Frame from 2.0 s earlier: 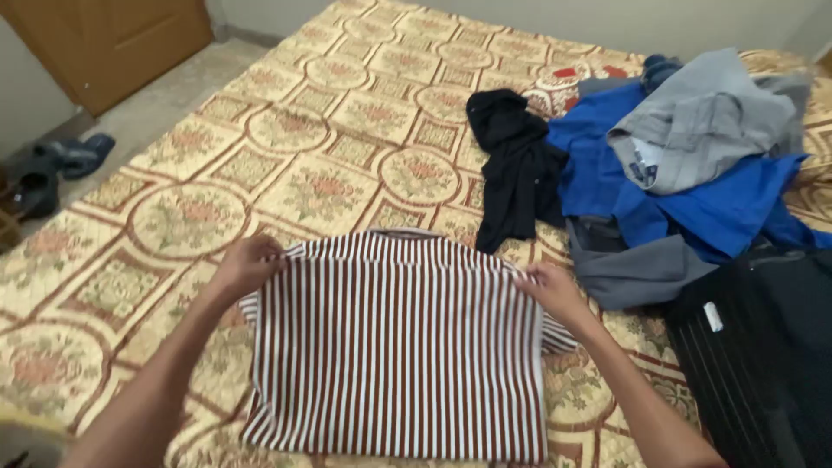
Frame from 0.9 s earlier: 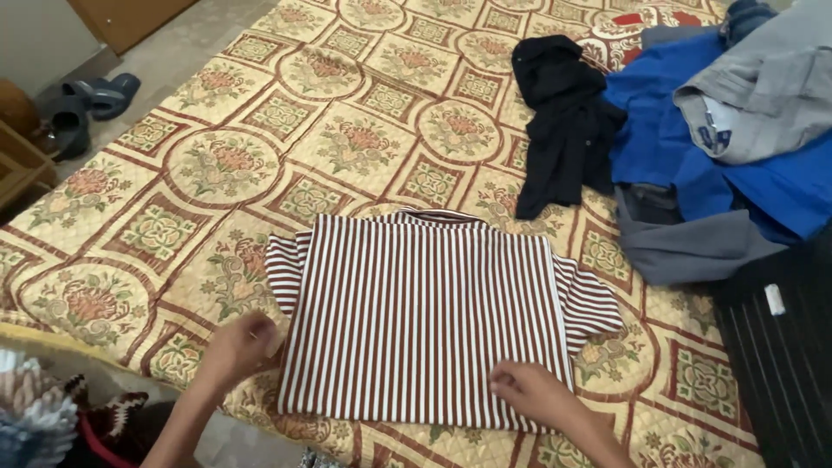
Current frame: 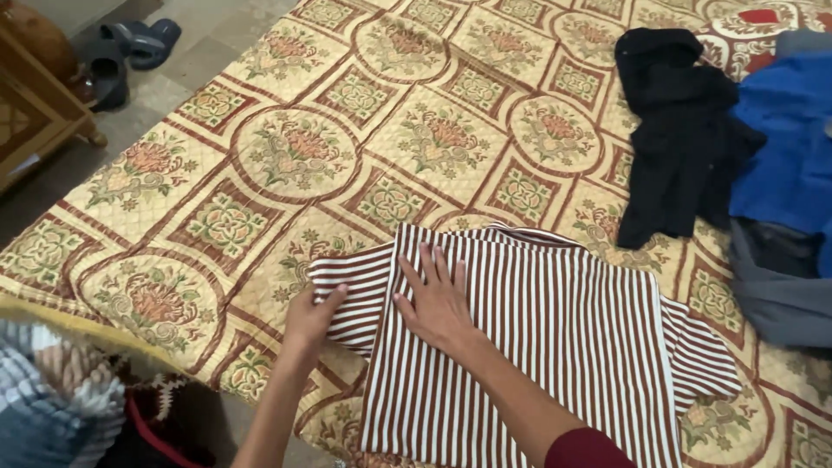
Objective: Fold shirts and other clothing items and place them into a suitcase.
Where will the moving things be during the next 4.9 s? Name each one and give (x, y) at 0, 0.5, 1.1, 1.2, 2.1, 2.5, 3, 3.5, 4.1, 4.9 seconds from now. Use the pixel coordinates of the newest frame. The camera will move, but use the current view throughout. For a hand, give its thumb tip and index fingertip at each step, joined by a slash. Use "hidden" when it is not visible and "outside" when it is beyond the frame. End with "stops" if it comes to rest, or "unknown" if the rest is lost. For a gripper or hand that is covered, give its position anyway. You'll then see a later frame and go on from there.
brown and white striped shirt: (520, 351) (527, 326) (524, 369) (523, 374) (502, 369) (514, 368) (454, 345) (480, 352) (479, 348) (488, 355)
left hand: (349, 293)/(350, 296) (328, 291)/(318, 301) (401, 316)/(410, 320) (365, 309)/(367, 306) (397, 320)/(406, 286) (388, 290)/(367, 302) (320, 248)/(304, 259) (424, 309)/(419, 281) (477, 363)/(476, 303) (587, 354)/(569, 302)
right hand: (397, 295)/(403, 254) (384, 295)/(395, 252) (453, 315)/(461, 304) (427, 323)/(451, 309) (405, 349)/(415, 314) (336, 395)/(376, 409) (304, 368)/(317, 362) (390, 380)/(402, 383) (502, 378)/(500, 374) (637, 358)/(650, 355)

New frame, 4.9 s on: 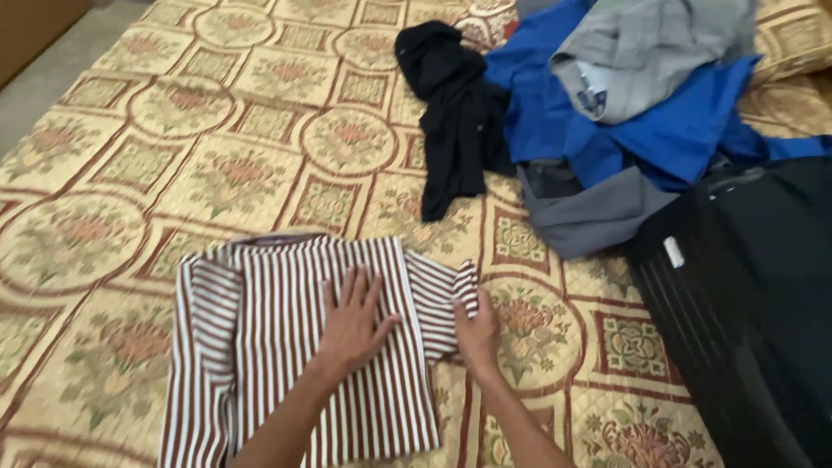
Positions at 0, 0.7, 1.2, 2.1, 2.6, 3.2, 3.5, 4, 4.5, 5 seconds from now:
brown and white striped shirt: (306, 354) (279, 354) (284, 353) (237, 372) (238, 375) (242, 371) (240, 376) (244, 388) (229, 375) (242, 364)
left hand: (400, 315)/(379, 274) (329, 251)/(330, 235) (393, 314)/(425, 314) (237, 414)/(212, 393) (239, 361)/(213, 369) (243, 365)/(233, 371) (174, 429)/(205, 402) outside/(197, 457) (168, 362)/(133, 335) (188, 366)/(165, 321)
right hand: (457, 301)/(469, 294) (318, 338)/(332, 304) (399, 374)/(419, 380) (254, 432)/(289, 421) (266, 372)/(292, 369) (270, 365)/(287, 359) (313, 399)/(305, 395) (362, 448)/(336, 452) (310, 321)/(323, 304) (314, 337)/(335, 307)

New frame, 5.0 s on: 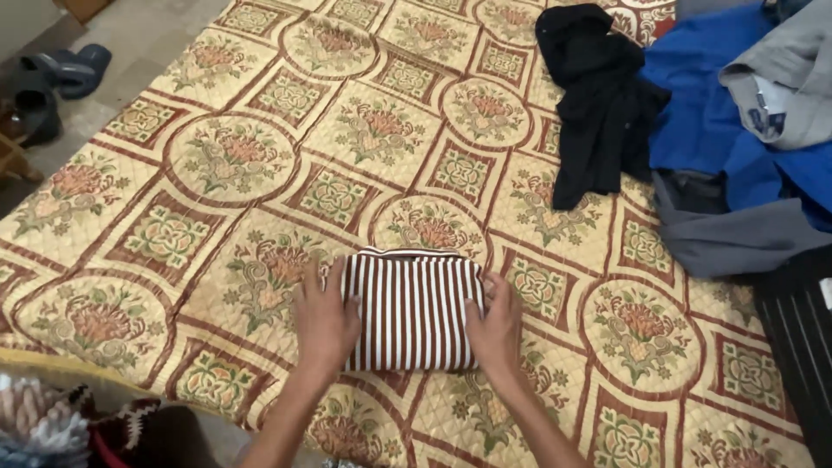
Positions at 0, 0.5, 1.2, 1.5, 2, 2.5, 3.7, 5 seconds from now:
brown and white striped shirt: (410, 311) (414, 291) (436, 320) (570, 335) (571, 354) (541, 314) (498, 310) (496, 328)
left hand: (352, 299)/(338, 254) (410, 289)/(390, 250) (376, 296)/(364, 295) (511, 290)/(490, 282) (531, 343)/(525, 302) (450, 294)/(468, 293) (442, 265)/(437, 259) (492, 355)/(474, 305)
right hand: (465, 301)/(484, 278) (430, 286)/(443, 255) (489, 309)/(495, 320) (628, 338)/(631, 336) (623, 369)/(612, 358) (491, 335)/(498, 310) (571, 283)/(571, 283) (511, 347)/(525, 314)

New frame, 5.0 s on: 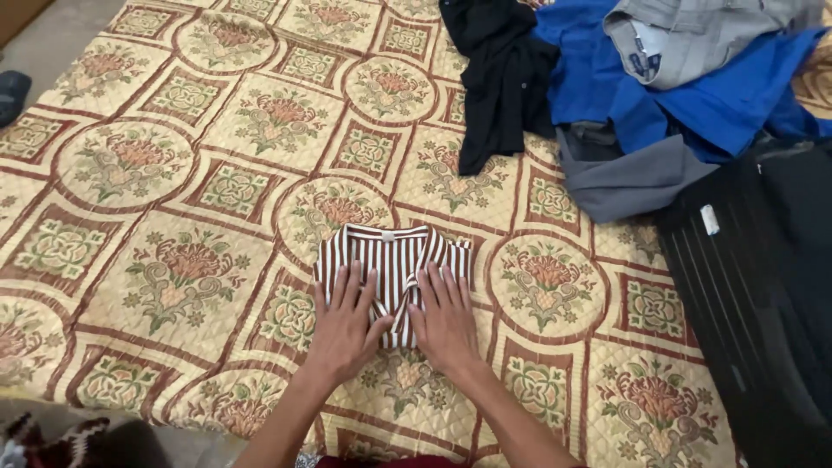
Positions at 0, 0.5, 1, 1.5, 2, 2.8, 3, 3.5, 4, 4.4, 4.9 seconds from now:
brown and white striped shirt: (394, 286) (405, 295) (400, 324) (399, 312) (397, 311) (620, 322) (770, 409) outside outside outside outside
left hand: (391, 313)/(370, 267) (354, 284)/(332, 288) (342, 285)/(334, 272) (339, 267)/(331, 255) (333, 277)/(314, 283) (585, 257)/(561, 257) (761, 324)/(717, 309) outside outside (829, 438)/(813, 425) outside
right hand: (412, 303)/(425, 269) (459, 289)/(478, 288) (470, 301)/(481, 283) (482, 277)/(478, 283) (465, 276)/(462, 299) (682, 373)/(705, 366) outside outside outside outside outside

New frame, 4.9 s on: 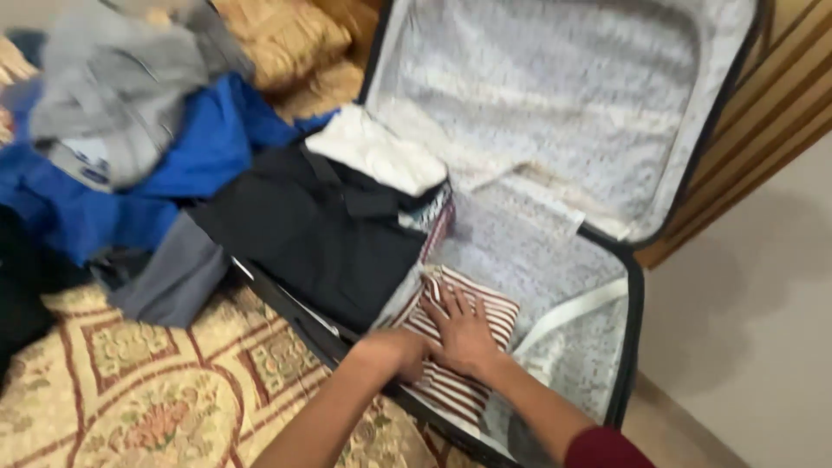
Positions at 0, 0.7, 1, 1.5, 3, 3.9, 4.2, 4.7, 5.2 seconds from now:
brown and white striped shirt: (455, 341) (460, 302) stops
black buttoned shirt: (19, 292) (19, 292) (19, 292) (19, 292) (63, 382) outside outside outside outside
left hand: (411, 374)/(440, 361) (27, 384)/(31, 372) outside (39, 467)/(9, 396) outside outside outside outside outside
right hand: (423, 337)/(424, 294) (97, 344)/(110, 331) (18, 403)/(25, 385) (16, 317)/(12, 278) (15, 417)/outside outside outside outside outside

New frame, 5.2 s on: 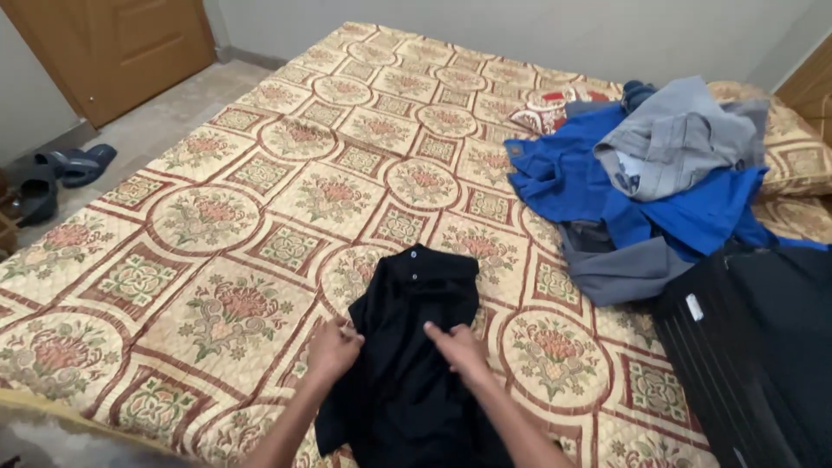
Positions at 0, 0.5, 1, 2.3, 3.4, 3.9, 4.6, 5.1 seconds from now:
black buttoned shirt: (410, 364) (444, 330) (488, 334) (465, 414) (464, 355) (396, 357) (312, 364) (305, 337)
left hand: (360, 337)/(346, 323) (375, 334)/(372, 341) (395, 267)/(396, 267) (429, 356)/(418, 342) (456, 364)/(459, 365) (329, 320)/(342, 324) (234, 326)/(216, 324) (227, 253)/(228, 264)
right hand: (428, 325)/(443, 343) (530, 282)/(525, 284) (616, 293)/(592, 282) (534, 379)/(533, 371) (538, 343)/(532, 340) (413, 306)/(403, 308) (395, 299)/(402, 294) (388, 295)/(406, 289)

